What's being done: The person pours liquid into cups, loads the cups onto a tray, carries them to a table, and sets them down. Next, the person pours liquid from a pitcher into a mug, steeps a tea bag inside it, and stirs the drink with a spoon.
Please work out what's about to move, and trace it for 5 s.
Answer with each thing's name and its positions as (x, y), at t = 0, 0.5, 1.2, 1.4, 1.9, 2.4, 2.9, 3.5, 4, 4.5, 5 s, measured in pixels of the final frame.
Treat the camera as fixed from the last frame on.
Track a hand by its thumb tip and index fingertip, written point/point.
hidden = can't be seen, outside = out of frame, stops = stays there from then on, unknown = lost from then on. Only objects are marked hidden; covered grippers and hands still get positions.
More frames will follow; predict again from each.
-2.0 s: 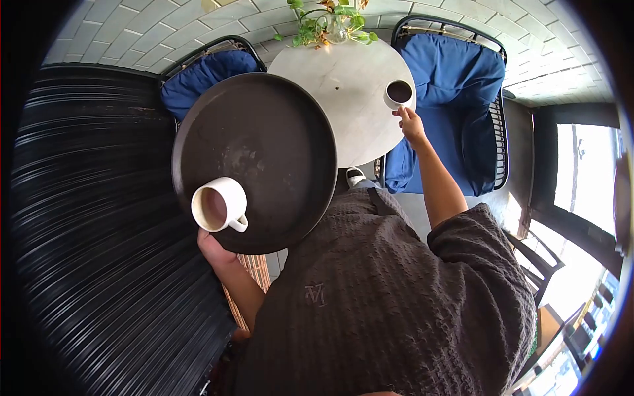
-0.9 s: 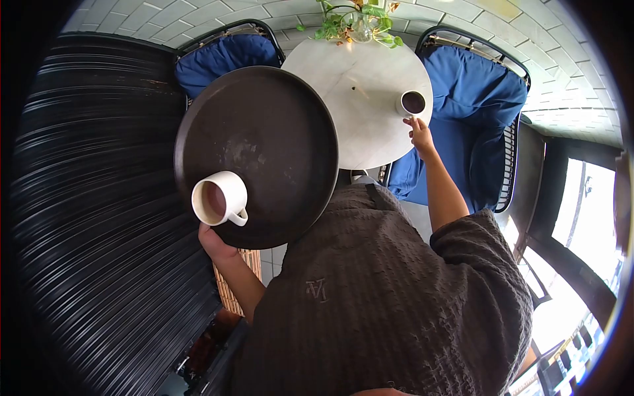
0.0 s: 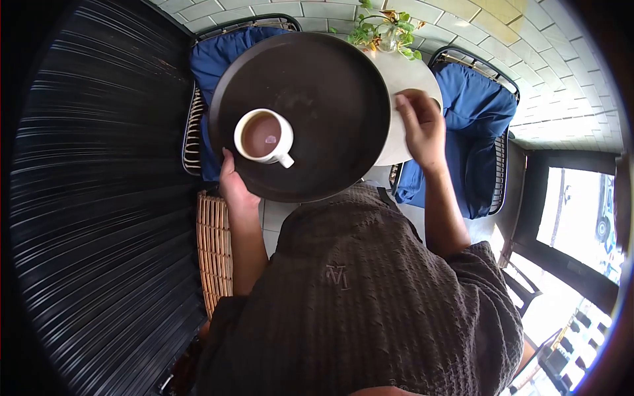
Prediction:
round dark brown tray: (299, 117) (275, 135) (239, 149) (239, 146) (242, 149) (245, 147) (256, 140) (333, 196) (377, 350) outside outside
white cup: (263, 136) (244, 151) (339, 80) (341, 83) (332, 84) (330, 89) (333, 89) (333, 89) (333, 89) hidden hidden
left hand: (224, 149)/(244, 134) (213, 155)/(234, 145) (191, 162)/(202, 160) (191, 160)/(201, 161) (196, 163)/(204, 166) (197, 162)/(204, 167) (197, 155)/(209, 153) (261, 159)/(278, 154) (381, 322)/(390, 311) outside outside
right hand: (399, 100)/(397, 95) (253, 172)/(258, 184) (346, 94)/(343, 103) (347, 93)/(345, 101) (338, 91)/(337, 100) (337, 95)/(335, 104) (347, 110)/(351, 119) (399, 254)/(384, 233) (362, 382)/(373, 367) outside outside

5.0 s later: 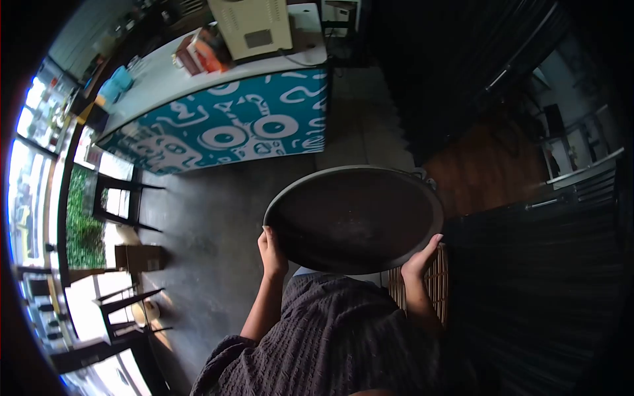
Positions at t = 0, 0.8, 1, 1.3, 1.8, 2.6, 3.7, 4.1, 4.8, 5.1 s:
round dark brown tray: (354, 220) (416, 65) (413, 37) (414, 27) (406, 4) outside outside outside outside outside
left hand: (263, 226)/(282, 231) (360, 31)/(358, 36) (364, 10)/(362, 14) (372, 1)/(363, 5) outside outside outside outside outside outside/(224, 2)
right hand: (440, 236)/(424, 225) (474, 102)/(465, 98) (466, 64)/(457, 65) (463, 48)/(454, 49) (447, 15)/(441, 19) (409, 5)/(405, 8) outside outside outside outside

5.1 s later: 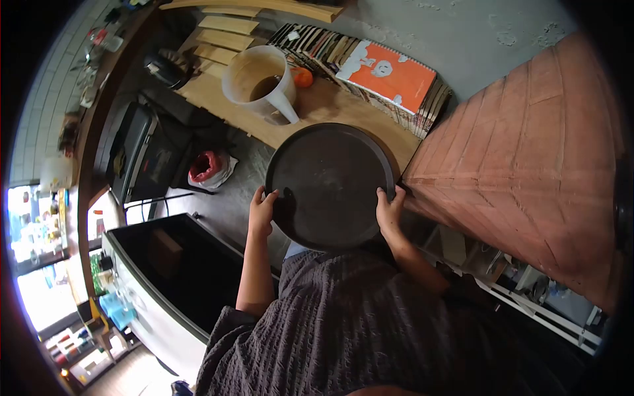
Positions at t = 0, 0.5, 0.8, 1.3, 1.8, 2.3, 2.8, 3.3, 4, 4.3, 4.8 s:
round dark brown tray: (331, 186) (335, 162) (338, 155) (347, 150) (347, 152) (326, 147) (326, 147) (326, 147) hidden hidden hidden
left hand: (276, 193)/(267, 187) (283, 150)/(286, 145) (289, 141)/(292, 140) (297, 129)/(299, 132) (288, 134)/(294, 134) (218, 207)/(225, 210) (162, 306)/(167, 313) (155, 332)/(160, 338) (112, 289)/(117, 289) (109, 282)/(116, 286) (105, 285)/(117, 292)
right hand: (381, 188)/(392, 185) (380, 176)/(390, 178) (383, 174)/(394, 177) (388, 176)/(402, 178) (383, 181)/(398, 177) (326, 180)/(329, 181) (213, 213)/(229, 219) (152, 268)/(159, 269) (116, 225)/(119, 221) (110, 215)/(116, 217) (102, 211)/(106, 214)

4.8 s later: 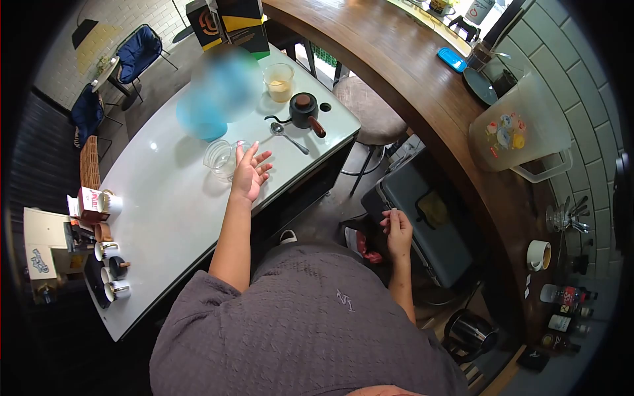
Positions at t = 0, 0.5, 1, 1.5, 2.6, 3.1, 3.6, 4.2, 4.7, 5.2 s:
clear glass measuring jug: (222, 159) (224, 160) (228, 170) (229, 176) (236, 139) stops
left hand: (257, 145)/(245, 144) (239, 155)/(250, 159) (233, 187)/(242, 191) (234, 196)/(243, 199) (228, 151)/(235, 159) (233, 152)/(239, 162) (217, 184)/(225, 187) (152, 230)/(158, 230) (116, 201)/(108, 211) (118, 198)/(107, 195)
right hand: (393, 210)/(384, 214) (385, 195)/(375, 200) (376, 186)/(367, 194) (375, 178)/(368, 185) (333, 120)/(328, 126) (345, 130)/(340, 136) (338, 159)/(334, 165) (264, 188)/(263, 193) (197, 210)/(198, 213) (209, 216)/(211, 218)

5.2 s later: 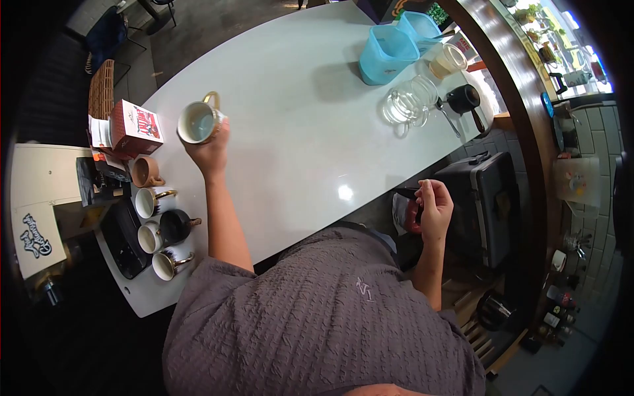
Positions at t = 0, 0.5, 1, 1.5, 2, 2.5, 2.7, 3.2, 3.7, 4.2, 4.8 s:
white mug with gold handle and trim: (200, 124) (426, 207) (485, 260) (490, 270) (455, 327) (429, 369) (428, 377) (445, 374) (462, 385) (456, 392) (452, 394)
translucent plastic tea pitcher: hidden hidden hidden (413, 383) (413, 383) (413, 383) (415, 385) (422, 392) outside outside outside
left hand: (225, 120)/(197, 111) (418, 225)/(438, 188) (483, 270)/(478, 238) (474, 253)/(474, 245) (443, 318)/(435, 320) (427, 366)/(420, 367) (428, 374)/(421, 375) (453, 369)/(446, 369) (467, 380)/(460, 377) (457, 389)/(451, 384) (453, 391)/(448, 385)
right hand: (427, 181)/(420, 183) (467, 232)/(469, 222) (495, 275)/(515, 241) (480, 279)/(502, 259) (444, 327)/(466, 326) outside outside outside outside stops

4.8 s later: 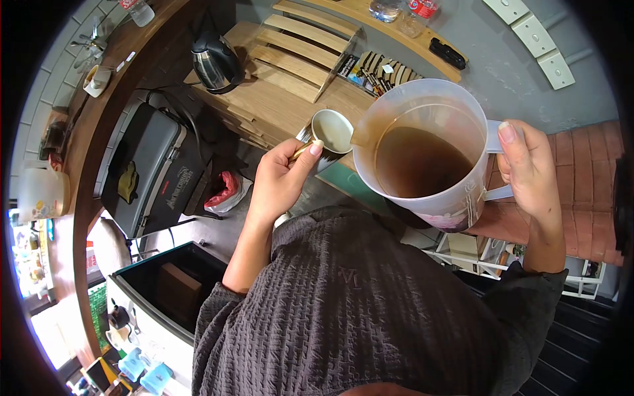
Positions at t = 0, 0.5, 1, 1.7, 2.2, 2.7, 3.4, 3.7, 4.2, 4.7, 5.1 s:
white mug with gold handle and trim: (328, 138) (335, 137) (343, 141) (347, 151) (349, 158) (351, 164) (355, 160) (355, 157) stops
translucent plastic tea pitcher: (424, 152) (427, 150) (429, 153) (430, 164) (433, 171) (437, 179) (438, 174) (439, 169) (439, 163) stops
left hand: (318, 145)/(314, 161) (326, 149)/(320, 163) (332, 155)/(328, 167) (344, 176)/(312, 180) (344, 187)/(313, 187) (344, 193)/(320, 193) (349, 188)/(314, 189) (346, 186)/(318, 185) stops
right hand: (501, 124)/(493, 144) (496, 117)/(492, 142) (491, 125)/(484, 143) (495, 143)/(484, 151) (498, 158)/(488, 162) (504, 172)/(492, 176) (507, 164)/(495, 167) (506, 157)/(494, 160) (506, 149)/(494, 155) stops

